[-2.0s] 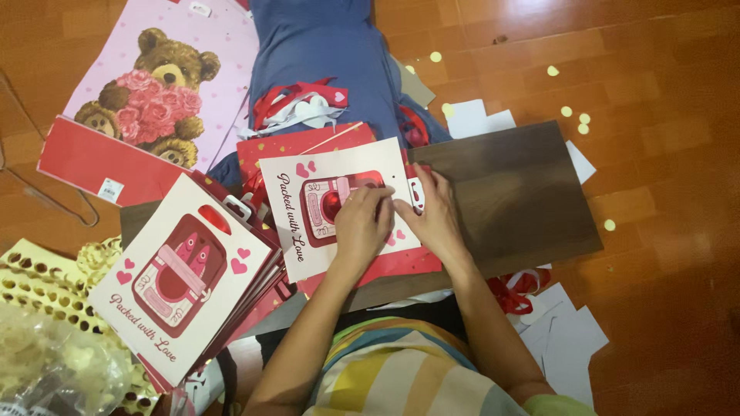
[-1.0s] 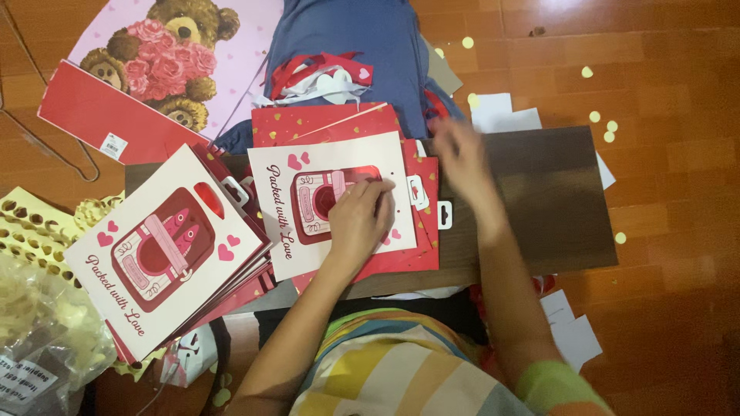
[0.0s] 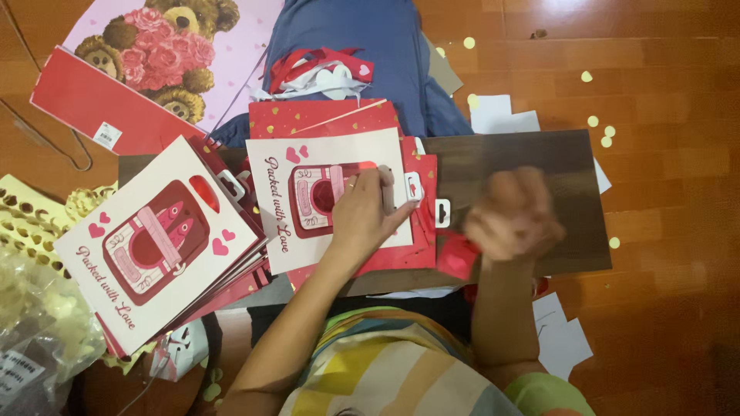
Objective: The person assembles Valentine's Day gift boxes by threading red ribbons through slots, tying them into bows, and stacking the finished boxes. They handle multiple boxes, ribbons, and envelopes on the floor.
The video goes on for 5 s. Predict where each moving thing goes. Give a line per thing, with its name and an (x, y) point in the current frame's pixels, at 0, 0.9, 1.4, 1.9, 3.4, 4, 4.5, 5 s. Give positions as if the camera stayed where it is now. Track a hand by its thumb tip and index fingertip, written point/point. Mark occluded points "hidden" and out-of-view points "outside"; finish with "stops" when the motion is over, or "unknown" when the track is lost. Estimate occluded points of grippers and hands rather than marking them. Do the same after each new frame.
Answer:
red ribbon with heart tag: (458, 254) (367, 163) (368, 161) (381, 173) (380, 221) (379, 221) (381, 219) (397, 208)
left hand: (414, 206)/(386, 182) (366, 183)/(354, 159) (355, 158)/(351, 156) (374, 180)/(363, 165) (389, 171)/(393, 175) (392, 168)/(388, 183) (388, 156)/(382, 170) (392, 163)/(386, 188)
right hand: (539, 209)/(536, 207) (399, 202)/(397, 197) (441, 190)/(432, 188) (404, 190)/(406, 155) (413, 191)/(414, 171) (414, 175)/(404, 161) (400, 171)/(396, 160) (440, 139)/(438, 136)

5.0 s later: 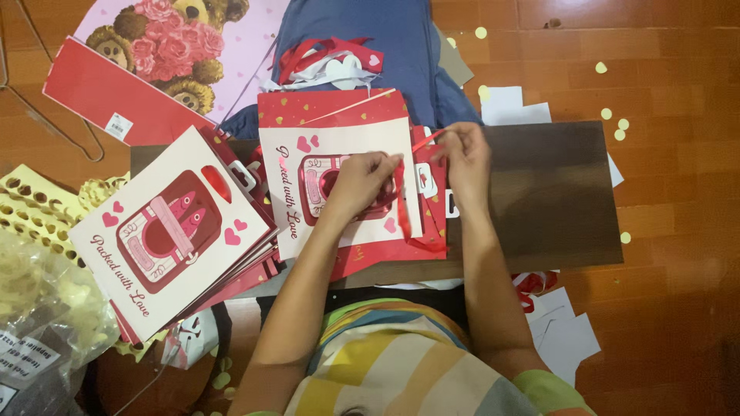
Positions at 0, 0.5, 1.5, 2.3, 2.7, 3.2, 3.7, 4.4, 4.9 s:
red ribbon with heart tag: (404, 202) (404, 206) (388, 195) (387, 185) (389, 185) (391, 185) (386, 186) (393, 190) (403, 190)
left hand: (399, 157)/(392, 182) (403, 171)/(397, 165) (398, 265)/(411, 249) (389, 213)/(389, 203) (399, 217)/(392, 200) (397, 210)/(390, 205) (395, 209)/(383, 208) (377, 192)/(370, 190) (423, 222)/(394, 185)
right hand: (447, 133)/(446, 130) (410, 210)/(417, 201) (423, 214)/(419, 209) (415, 213)/(417, 206) (419, 212)/(420, 189) (417, 214)/(420, 190) (419, 210)/(413, 196) (473, 199)/(467, 201) (490, 173)/(477, 169)

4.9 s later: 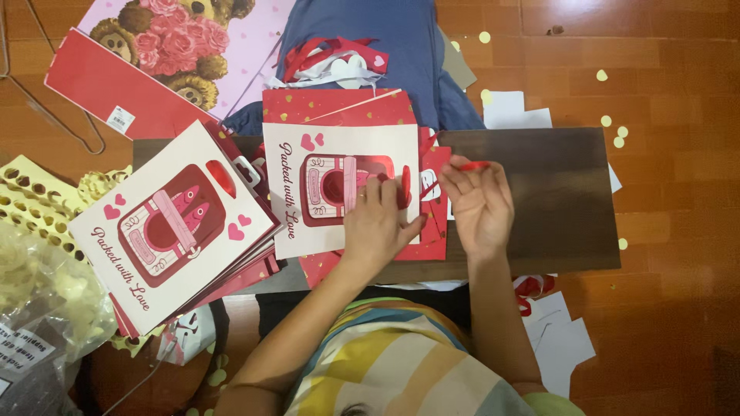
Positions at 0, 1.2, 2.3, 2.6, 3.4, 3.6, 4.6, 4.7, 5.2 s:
white Packed with Love gift bag: (343, 190) (413, 169) (492, 153) (492, 153) (492, 153) (494, 168) (530, 195) stops
red ribbon with heart tag: (405, 187) (461, 188) (523, 196) (523, 196) (523, 196) (527, 205) (561, 233) stops
bunch of red and white ribbons: (333, 64) (333, 64) (315, 63) (310, 37) (331, 171) (342, 205) (350, 189) (343, 183) (321, 179)
left hand: (424, 220)/(396, 182) (417, 236)/(417, 230) (405, 179)/(390, 141) (403, 175)/(391, 135) (362, 170)/(364, 156) (367, 220)/(360, 200) (356, 185)/(345, 165) (347, 176)/(340, 166) (339, 179)/(341, 142)
right hand: (492, 171)/(479, 168) (498, 173)/(489, 165) (327, 92)/(314, 34) (334, 34)/(339, 37) (384, 205)/(381, 210) (430, 177)/(438, 147) (403, 205)/(406, 183) (386, 201)/(388, 180) (385, 185)/(381, 162)

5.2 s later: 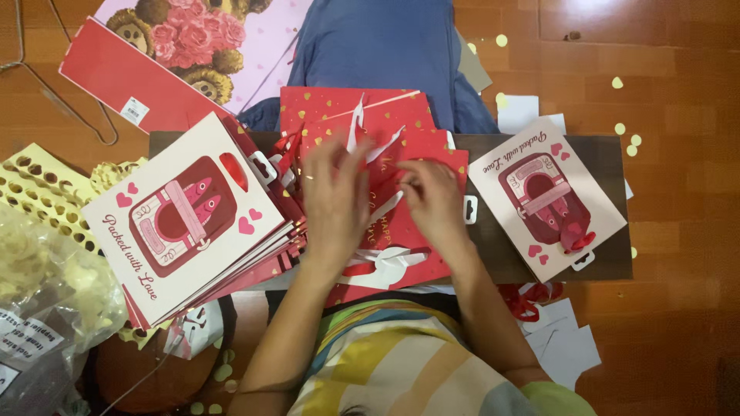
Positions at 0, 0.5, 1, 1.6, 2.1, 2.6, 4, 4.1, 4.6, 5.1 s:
white ribbon with dark heart tag: (387, 208) (409, 191) (397, 182) (379, 194) (406, 213) (430, 230) (420, 223) (420, 223) (422, 227) (418, 234)
left hand: (359, 177)/(364, 140) (403, 197)/(395, 194) (384, 140)/(386, 130) (334, 115)/(340, 115) (348, 124)/(356, 126) (398, 186)/(394, 187) (419, 166)/(421, 153) (420, 179)/(422, 169) (420, 192)/(416, 191) (420, 203)/(419, 194)
right hand: (403, 185)/(400, 162) (426, 186)/(426, 173) (394, 231)/(385, 217) (411, 238)/(406, 225) (485, 203)/(494, 204) (463, 199)/(465, 199) (439, 220)/(437, 205) (456, 209)/(456, 193) (450, 209)/(455, 187) (437, 206)/(442, 189)

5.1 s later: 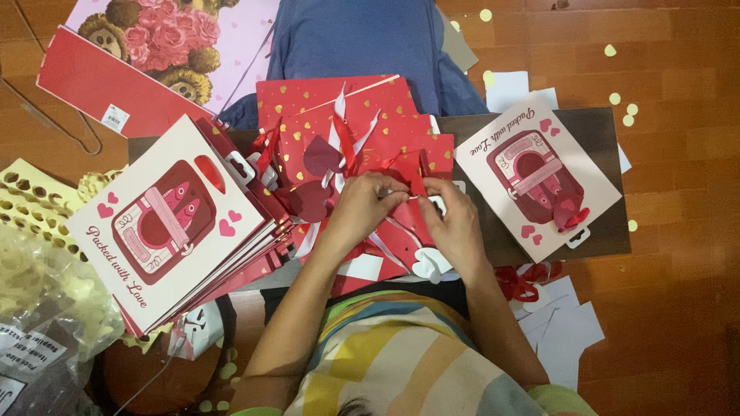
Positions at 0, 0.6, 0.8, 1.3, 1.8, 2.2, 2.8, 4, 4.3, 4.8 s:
white ribbon with dark heart tag: (405, 229) (406, 231) (407, 232) (413, 234) (402, 242) (420, 216) (432, 206) (410, 209) (410, 205) (418, 218)
left hand: (404, 197)/(403, 188) (412, 206)/(409, 192) (410, 199)/(406, 192) (412, 200)/(406, 198) (411, 197)/(406, 193) (415, 193)/(411, 189) (410, 253)/(431, 243) (398, 228)/(397, 175) (384, 218)/(391, 182) (416, 247)/(404, 199)
right hand: (421, 199)/(426, 181) (419, 197)/(427, 183) (419, 195)/(427, 184) (420, 193)/(425, 182) (444, 191)/(425, 183) (465, 168)/(464, 162) (457, 190)/(451, 184) (428, 214)/(424, 204) (445, 207)/(441, 201) (447, 212)/(440, 205)

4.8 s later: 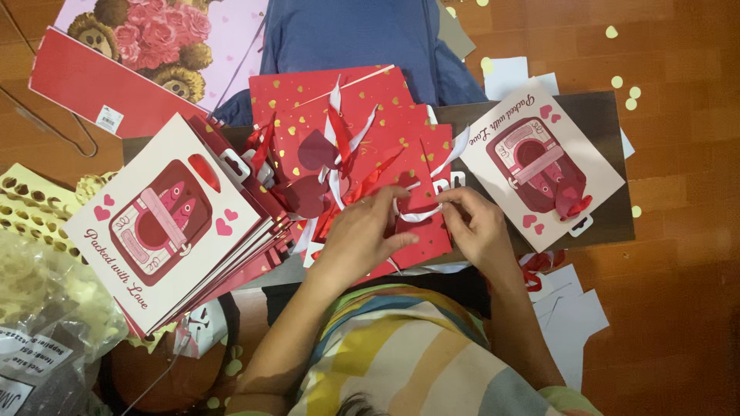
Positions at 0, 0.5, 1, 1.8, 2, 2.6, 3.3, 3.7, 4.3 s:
white ribbon with dark heart tag: (416, 213) (426, 206) (425, 198) (426, 193) (426, 192) (431, 184) (433, 179) (415, 220) (441, 242)
red gift bag with gold hearts: (391, 217) (391, 217) (391, 217) (395, 210) (394, 210) (385, 216) (379, 210) (365, 212) (382, 235)
left hand: (415, 242)/(401, 194) (434, 226)/(430, 199) (425, 210)/(425, 201) (423, 230)/(412, 228) (425, 234)/(414, 232) (432, 215)/(400, 216) (419, 218)/(408, 216) (418, 230)/(396, 230) (430, 233)/(412, 216)
right hand: (446, 205)/(438, 198) (437, 214)/(436, 206) (459, 200)/(460, 183) (446, 225)/(440, 215) (441, 230)/(441, 226) (424, 240)/(422, 231) (457, 193)/(447, 182) (423, 228)/(407, 226) (450, 207)/(445, 182)

